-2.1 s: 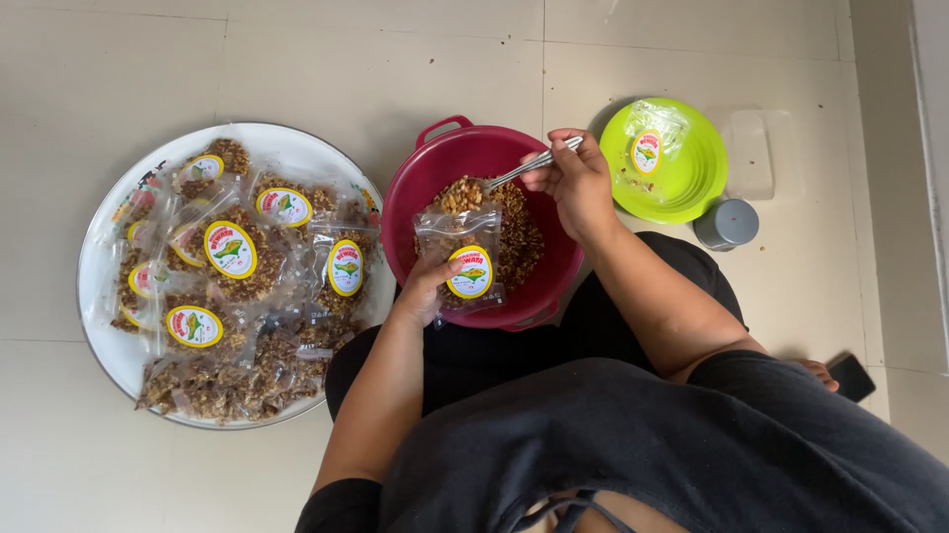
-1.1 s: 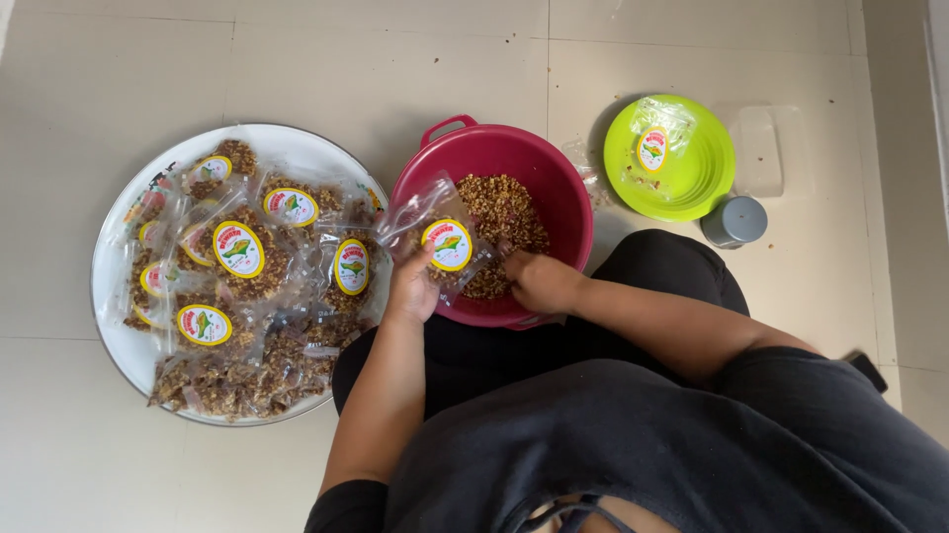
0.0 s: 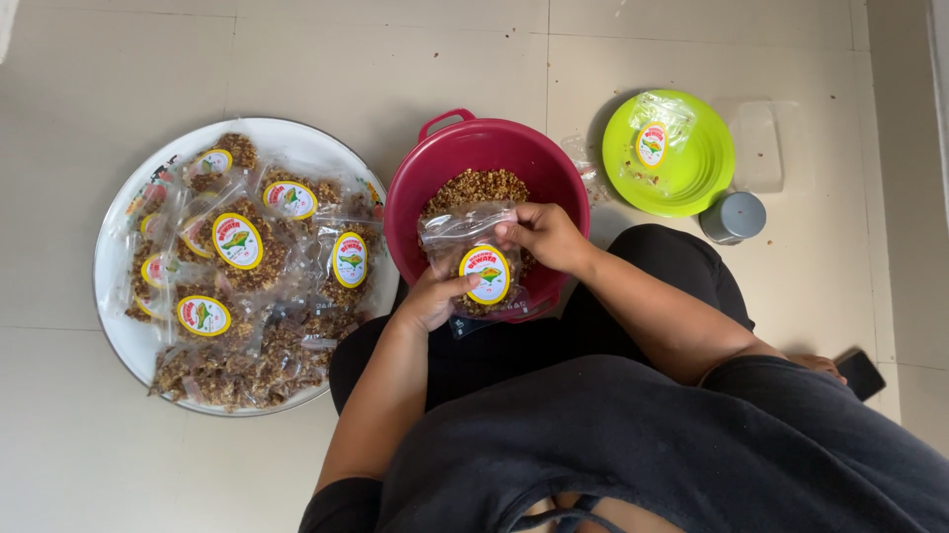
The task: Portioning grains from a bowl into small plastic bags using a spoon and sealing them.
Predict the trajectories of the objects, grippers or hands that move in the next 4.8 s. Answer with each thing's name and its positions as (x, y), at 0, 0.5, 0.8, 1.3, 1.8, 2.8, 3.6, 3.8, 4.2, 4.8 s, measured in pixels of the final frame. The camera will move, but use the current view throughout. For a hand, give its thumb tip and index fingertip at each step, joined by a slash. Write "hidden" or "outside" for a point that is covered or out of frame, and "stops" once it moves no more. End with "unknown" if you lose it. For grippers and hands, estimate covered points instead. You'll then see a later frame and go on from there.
clear zip bag with yellow oval label: (477, 265) (485, 262) (487, 267) (484, 270) (486, 270) (480, 272) (481, 233) (471, 228) (466, 236) (474, 244)
left hand: (483, 279)/(481, 242) (474, 253)/(481, 238) (474, 252)/(474, 236) (479, 242)/(476, 236) (473, 243)/(471, 240) (472, 246)/(470, 239) (490, 266)/(480, 246) (482, 252)/(469, 236) (493, 262)/(484, 265) (484, 259)/(480, 248)
right hand: (495, 229)/(497, 235) (492, 227)/(495, 225) (489, 234)/(489, 230) (473, 249)/(474, 238) (472, 244)/(476, 233) (473, 250)/(474, 239) (503, 197)/(497, 210) (470, 269)/(476, 248) (472, 264)/(477, 254) (475, 253)/(476, 251)

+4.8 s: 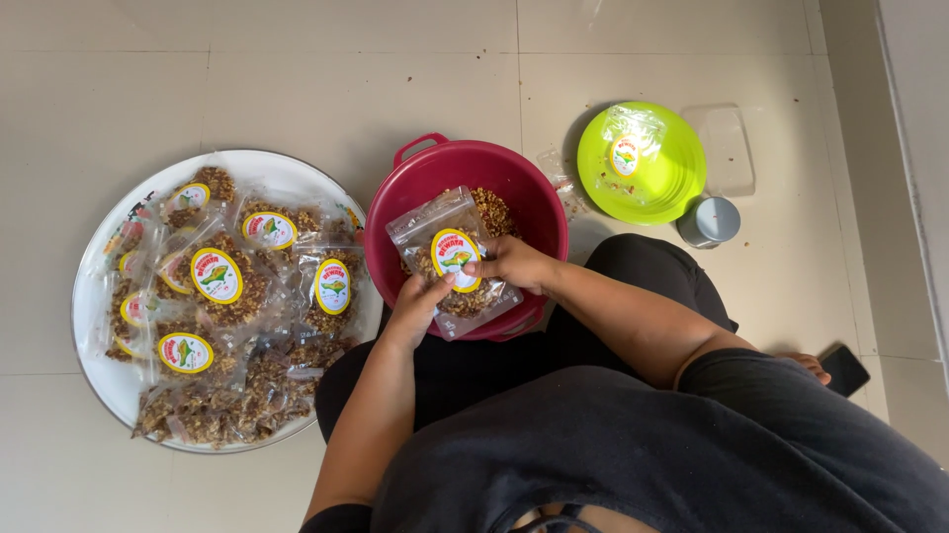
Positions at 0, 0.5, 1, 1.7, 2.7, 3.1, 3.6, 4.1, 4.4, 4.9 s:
clear zip bag with yellow oval label: (452, 261) (454, 271) (450, 253) (451, 260) (466, 287) (469, 293) (468, 275) (453, 273) (453, 271) (447, 243)
left hand: (463, 276)/(459, 264) (452, 275)/(455, 269) (470, 293)/(449, 257) (461, 278)/(453, 260) (454, 268)/(454, 264) (454, 272)/(453, 269) (462, 282)/(462, 264) (443, 268)/(443, 257) (442, 264)/(439, 253) (464, 284)/(448, 255)
right hand: (454, 270)/(456, 268) (448, 257)/(454, 271) (450, 273)/(454, 269) (451, 283)/(454, 273) (456, 268)/(464, 277) (454, 266)/(462, 273) (463, 238)/(462, 247) (446, 275)/(451, 277) (447, 270)/(454, 275) (459, 257)/(465, 264)

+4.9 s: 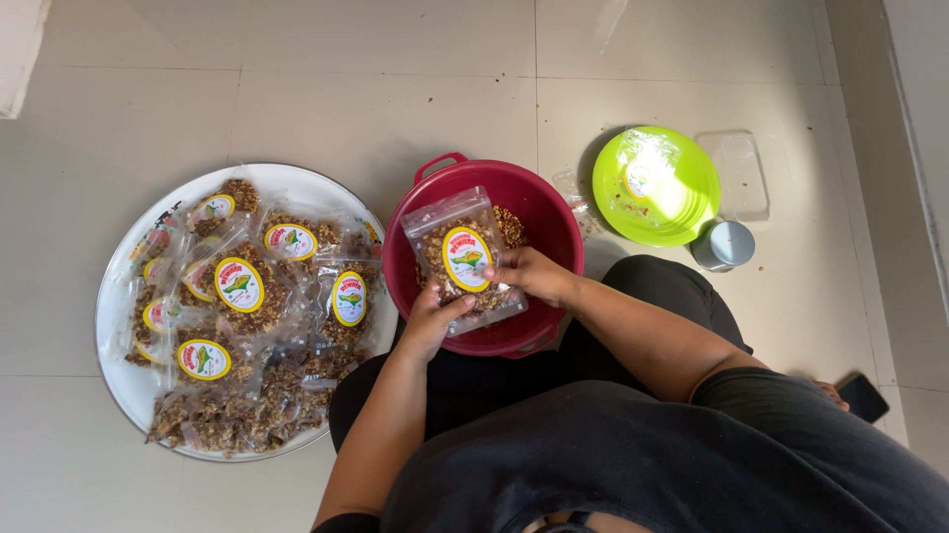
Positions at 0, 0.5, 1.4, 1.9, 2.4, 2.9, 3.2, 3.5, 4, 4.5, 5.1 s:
clear zip bag with yellow oval label: (464, 259) (462, 265) (479, 298) (483, 307) (486, 305) (462, 269) (461, 267) (464, 271) (471, 282) (474, 292) (482, 307)
left hand: (480, 300)/(464, 271) (478, 299)/(457, 265) (480, 296)/(476, 287) (470, 293)/(467, 284) (461, 279)/(468, 278) (477, 300)/(455, 264) (487, 312)/(459, 266) (478, 299)/(460, 270) (480, 299)/(465, 270) (474, 289)/(472, 280) (477, 288)/(474, 284)
right hand: (476, 274)/(481, 280) (474, 297)/(485, 296) (469, 288)/(467, 280) (471, 274)/(478, 291) (482, 253)/(482, 273) (475, 309)/(475, 293) (469, 305)/(473, 290) (469, 296)/(471, 290) (468, 292)/(469, 293) (470, 295)/(472, 296) (469, 284)/(478, 295)

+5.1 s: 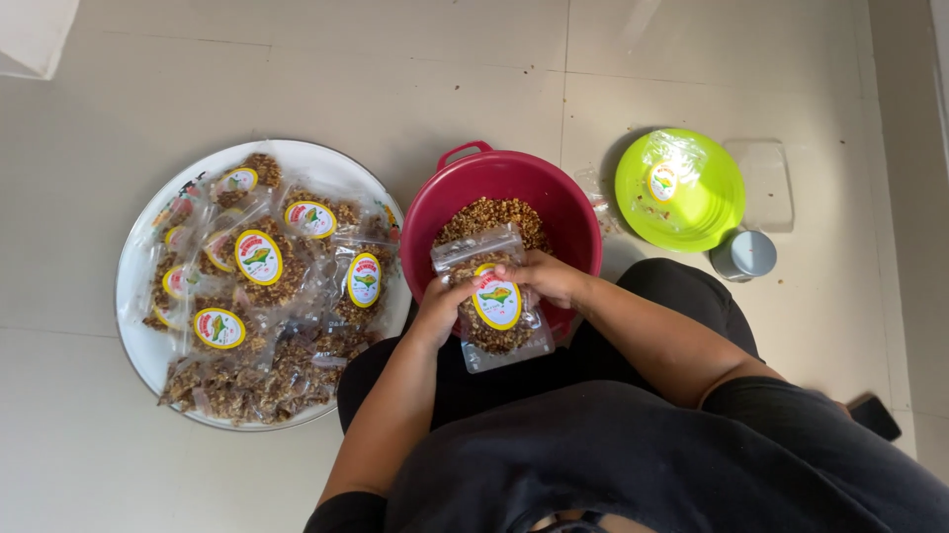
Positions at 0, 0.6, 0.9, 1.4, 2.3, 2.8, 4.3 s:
clear zip bag with yellow oval label: (494, 296) (499, 301) (494, 293) (487, 273) (484, 271) (482, 268) (474, 248)
left hand: (490, 277)/(488, 273) (496, 270)/(495, 267) (483, 266)/(482, 263) (498, 293)/(486, 262) (490, 286)/(477, 257) (485, 284)/(471, 255) (487, 293)/(461, 248)
right hand: (483, 272)/(490, 284) (486, 268)/(486, 269) (488, 265)/(493, 271) (488, 257)/(491, 264) (487, 261)/(489, 270) (491, 253)/(490, 264) (482, 294)/(492, 281)

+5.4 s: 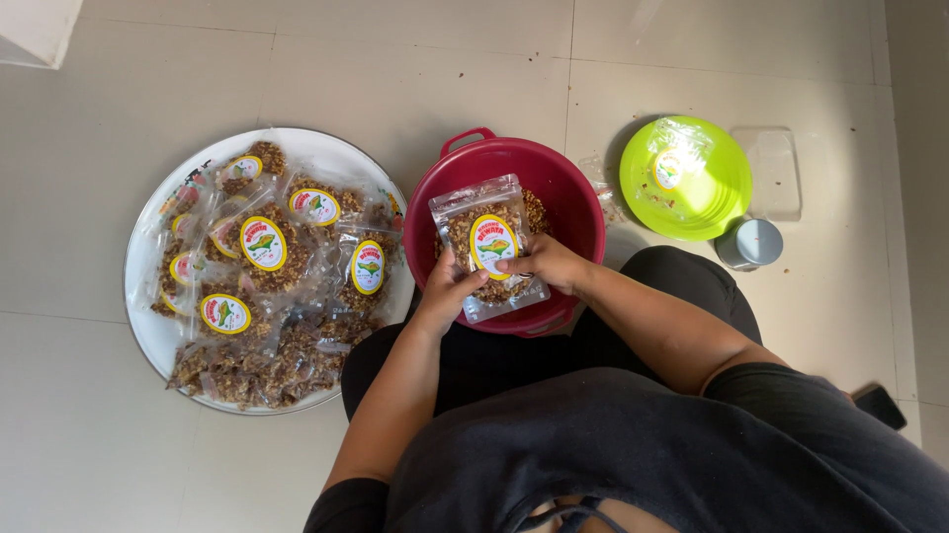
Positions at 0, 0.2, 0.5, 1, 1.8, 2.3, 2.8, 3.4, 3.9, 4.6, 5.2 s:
clear zip bag with yellow oval label: (489, 247) (489, 250) (489, 257) (508, 275) (410, 223) (268, 249) stops
clear zip bag with yellow oval label: (670, 167) (670, 167) (670, 167) (670, 167) (670, 167) (670, 167) (670, 167) (677, 148) (689, 144) (538, 191) (479, 268)
left hand: (492, 275)/(471, 234) (493, 278)/(475, 240) (491, 265)/(489, 252) (506, 270)/(502, 272) (401, 262)/(382, 235) (280, 278)/(234, 267) (305, 300)/(257, 275) (492, 322)/(498, 299) (496, 317)/(502, 295) (460, 231)/(511, 213) (438, 256)/(486, 234)
right hand: (491, 268)/(491, 260) (488, 253)/(486, 258) (492, 257)/(491, 265) (496, 241)/(499, 247) (558, 189)/(549, 195) (576, 183)/(570, 184) (753, 129)/(768, 118) (663, 205)/(664, 170) (690, 175)/(687, 181) (570, 259)/(581, 266) (491, 272)/(508, 248)

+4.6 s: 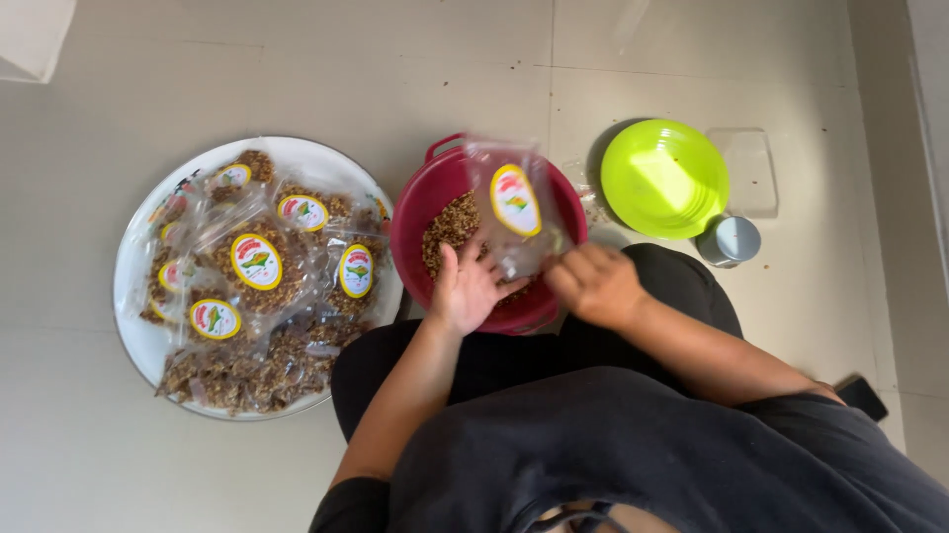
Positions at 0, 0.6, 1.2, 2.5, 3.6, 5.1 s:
clear zip bag with yellow oval label: (513, 204) (464, 280) (467, 289) (493, 278) (418, 252) (447, 275)
left hand: (442, 244)/(493, 225) (422, 269)/(470, 246) (438, 276)/(492, 252) (477, 285)/(491, 231) (375, 240)/(426, 230) (404, 255)/(463, 249)
right hand: (550, 269)/(561, 276) (471, 284)/(488, 260) (476, 239)/(482, 232) (519, 268)/(528, 261) (476, 274)/(472, 259) (509, 259)/(511, 261)

